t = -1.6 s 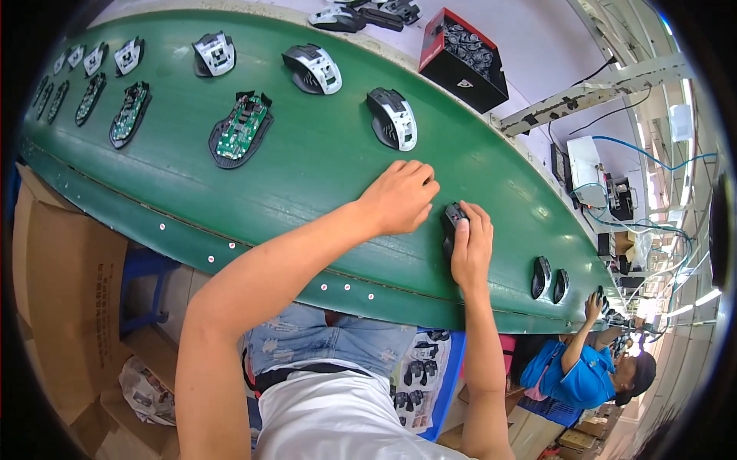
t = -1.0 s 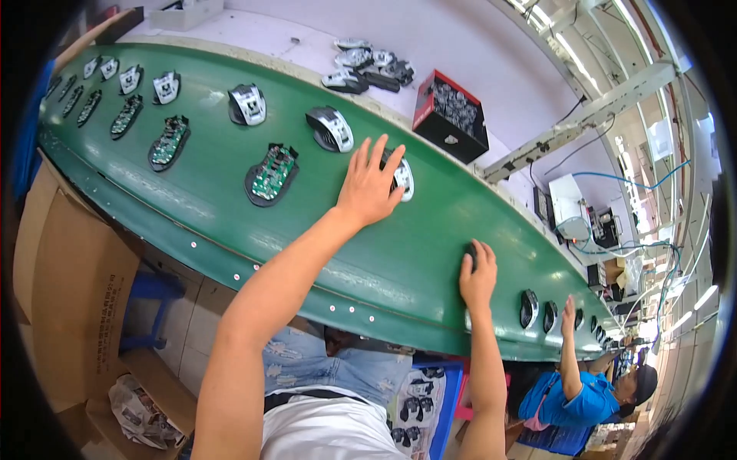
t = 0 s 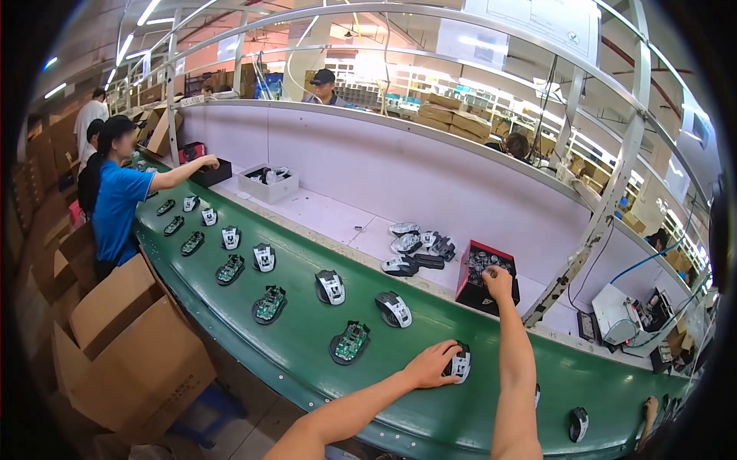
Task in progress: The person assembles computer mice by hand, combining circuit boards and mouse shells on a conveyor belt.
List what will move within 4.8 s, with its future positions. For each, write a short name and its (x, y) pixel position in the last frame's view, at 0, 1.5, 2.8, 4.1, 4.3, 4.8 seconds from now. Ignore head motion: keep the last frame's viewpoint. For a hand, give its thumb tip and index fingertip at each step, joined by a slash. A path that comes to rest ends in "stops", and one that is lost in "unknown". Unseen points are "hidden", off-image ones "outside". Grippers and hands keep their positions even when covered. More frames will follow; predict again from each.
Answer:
black and silver mouse top shell: (457, 362) (467, 363) (484, 371) stops
mouse base with green circuit board: (349, 342) (349, 342) (369, 351) (433, 403) stops
left hand: (457, 379)/(459, 348) (449, 386)/(456, 350) (369, 366)/(359, 332) (429, 417)/(438, 376) stops
right hand: (482, 274)/(485, 269) (474, 373)/(474, 361) (475, 366)/(479, 355) (443, 395)/(448, 384) stops

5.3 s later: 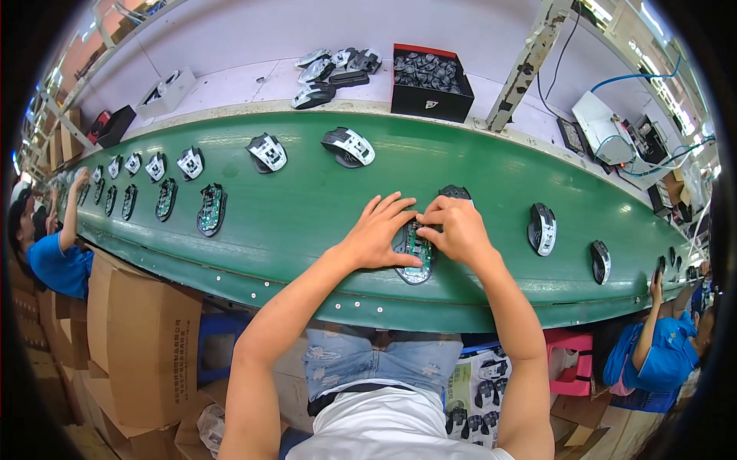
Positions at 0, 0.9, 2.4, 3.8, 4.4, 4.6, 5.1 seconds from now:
black and silver mouse top shell: (455, 195) (455, 195) (441, 212) (459, 227) (455, 229) (456, 228) (464, 236)
mouse base with green circuit board: (415, 251) (423, 250) (442, 222) (457, 233) (454, 235) (454, 235) (459, 242)
left hand: (417, 267)/(414, 215) (412, 285)/(422, 218) (407, 202)/(409, 198) (424, 204)/(424, 199) (426, 206)/(426, 200) (428, 208)/(428, 200) (420, 205)/(420, 201)
right hand: (422, 234)/(421, 221) (431, 235)/(430, 218) (440, 223)/(436, 195) (459, 237)/(459, 207) (454, 238)/(453, 208) (464, 225)/(460, 202) (465, 246)/(472, 213)

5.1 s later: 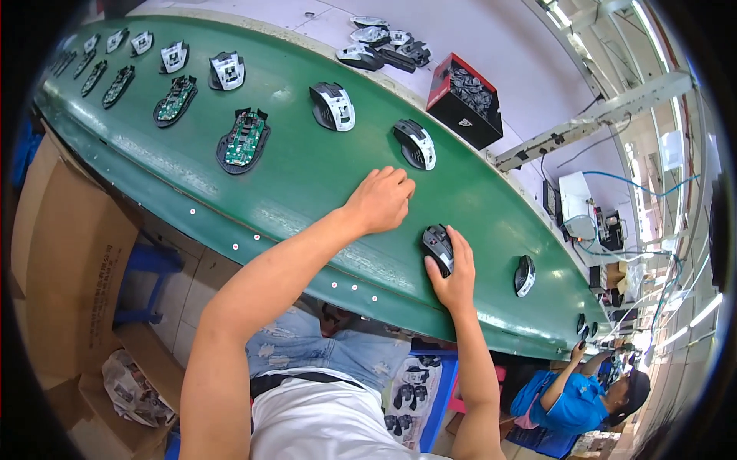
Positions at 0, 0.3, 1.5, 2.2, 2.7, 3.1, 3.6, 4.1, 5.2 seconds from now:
black and silver mouse top shell: (438, 248) (450, 249) (438, 238) (436, 231) (485, 263) stops
mouse base with green circuit board: (431, 253) (439, 255) (416, 234) (412, 230) hidden hidden hidden hidden hidden
mouse base with green circuit board: (243, 140) (243, 140) (243, 140) (243, 140) (268, 142) (349, 188) (404, 224) (410, 227) (411, 220)
left hand: (401, 201)/(403, 197) (431, 242)/(435, 216) (406, 241)/(420, 217) (425, 236)/(418, 214) (283, 153)/(268, 115) (358, 215)/(346, 172) (396, 225)/(401, 195) (411, 218)/(415, 194) (387, 253)/(408, 194)
right hand: (431, 258)/(451, 229) (440, 260)/(461, 242) (418, 243)/(433, 224) (451, 217)/(437, 206) (474, 214)/(481, 207) (468, 92)/(471, 91) (443, 106)/(449, 108) (475, 99)/(475, 95) (465, 114)/(460, 108)

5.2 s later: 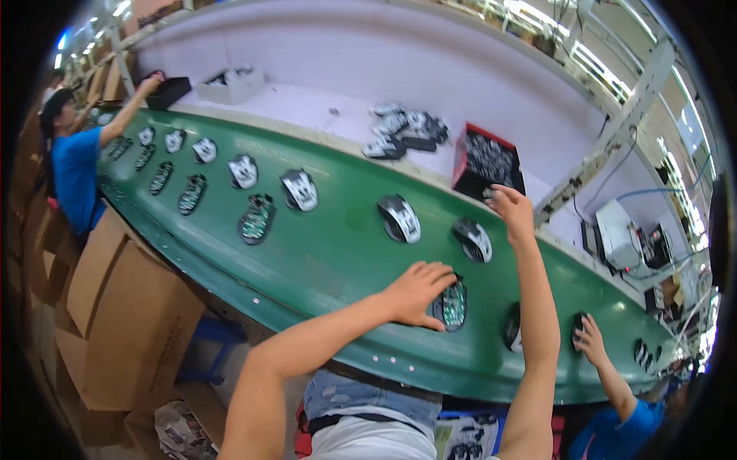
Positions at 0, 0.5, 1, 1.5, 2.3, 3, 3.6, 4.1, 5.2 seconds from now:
black and silver mouse top shell: (472, 239) (472, 239) (472, 239) (472, 239) (472, 239) (472, 239) (472, 239) (472, 239) (460, 298)
right hand: (496, 192)/(492, 186) (467, 294)/(472, 278) (457, 298)/(460, 280) (456, 294)/(459, 277) (457, 295)/(462, 282) (459, 300)/(459, 281) (455, 300)/(453, 281) (458, 299)/(456, 276) (447, 310)/(470, 281)

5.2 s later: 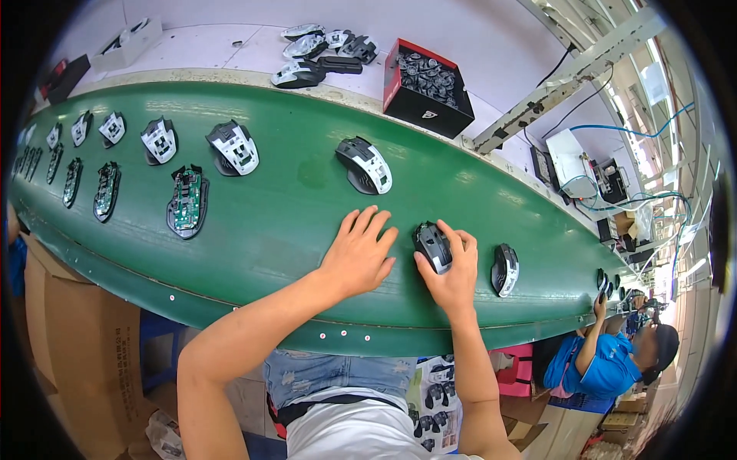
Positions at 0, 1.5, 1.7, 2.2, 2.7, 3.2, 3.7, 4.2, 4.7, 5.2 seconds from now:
black and silver mouse top shell: (433, 246) (446, 255) (463, 251) stops
mouse base with green circuit board: (425, 253) (441, 267) hidden hidden hidden hidden hidden hidden hidden hidden
black and silver mouse top shell: (364, 166) (364, 166) (364, 166) (364, 166) (364, 166) (364, 166) (364, 166) (420, 191) (416, 240) (451, 252)
right hand: (419, 258)/(439, 225) (441, 216)/(448, 191) (461, 210)/(462, 191) (438, 173)/(434, 159) (411, 104)/(424, 103) (401, 94)/(411, 96) (405, 126)/(400, 122) (384, 236)/(382, 229) (404, 216)/(414, 201) (424, 235)/(415, 219)

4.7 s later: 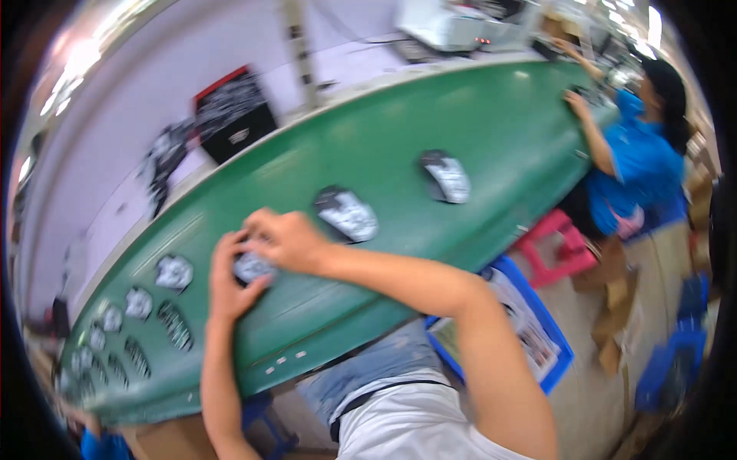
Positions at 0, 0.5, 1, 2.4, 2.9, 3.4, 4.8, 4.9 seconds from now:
black and silver mouse top shell: (253, 266) (223, 282) (184, 290) stops
mouse base with green circuit board: (175, 325) (175, 325) (194, 319) (262, 278) (281, 283) (289, 277) (297, 277) (299, 276)
left hand: (267, 278)/(246, 247) (274, 285)/(235, 237) (200, 306)/(165, 292) (249, 259)/(242, 258) (259, 276)/(252, 277) (265, 269)/(260, 272) (272, 268)/(266, 272) (273, 267)/(266, 272)
right hand: (251, 245)/(250, 226) (301, 234)/(280, 229) (286, 223)/(279, 215) (261, 262)/(247, 250) (268, 262)/(259, 247) (280, 267)/(268, 254) (289, 257)/(274, 252) (291, 260)/(282, 257)

